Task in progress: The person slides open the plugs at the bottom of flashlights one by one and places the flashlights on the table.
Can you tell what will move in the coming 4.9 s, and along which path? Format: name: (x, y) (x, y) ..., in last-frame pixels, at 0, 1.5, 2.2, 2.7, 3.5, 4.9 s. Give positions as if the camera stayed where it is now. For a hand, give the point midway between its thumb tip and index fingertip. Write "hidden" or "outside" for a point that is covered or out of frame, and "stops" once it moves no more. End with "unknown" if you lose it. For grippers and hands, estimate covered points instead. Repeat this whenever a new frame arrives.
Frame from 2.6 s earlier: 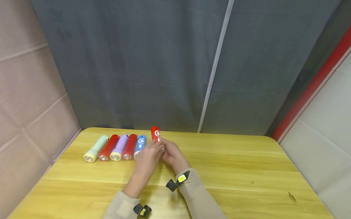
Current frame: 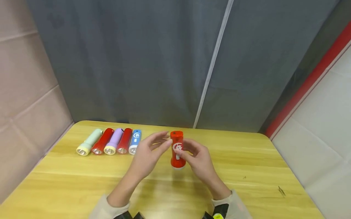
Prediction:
red flashlight with white head and logo: (177, 150) (167, 153) (169, 153) (169, 154) stops
right hand: (175, 147) (163, 158) (166, 158) (166, 159) (166, 159) (168, 161)

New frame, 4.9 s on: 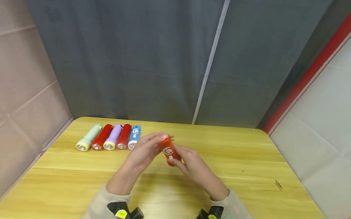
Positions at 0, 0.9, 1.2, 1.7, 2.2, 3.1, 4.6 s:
red flashlight with white head and logo: (169, 151) (171, 152) (173, 149) (180, 155) (189, 156) (213, 150) (222, 156)
left hand: (167, 137) (169, 137) (170, 136) (181, 150) (189, 149) (211, 144) (220, 153)
right hand: (167, 155) (169, 156) (170, 154) (178, 161) (191, 166) (216, 161) (225, 166)

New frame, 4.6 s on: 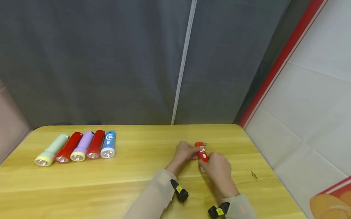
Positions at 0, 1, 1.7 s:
left hand: (200, 151) (201, 153) (188, 154)
right hand: (205, 164) (205, 163) (206, 154)

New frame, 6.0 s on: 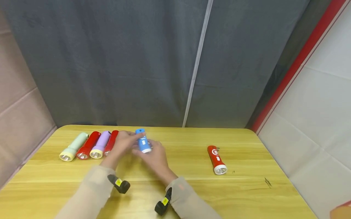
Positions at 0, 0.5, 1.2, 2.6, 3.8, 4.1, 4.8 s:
blue flashlight with white head: (143, 141) (149, 144) (163, 143) (168, 146) stops
left hand: (139, 135) (146, 135) (161, 133) (165, 133) stops
right hand: (136, 147) (149, 146) (163, 148) (167, 148) stops

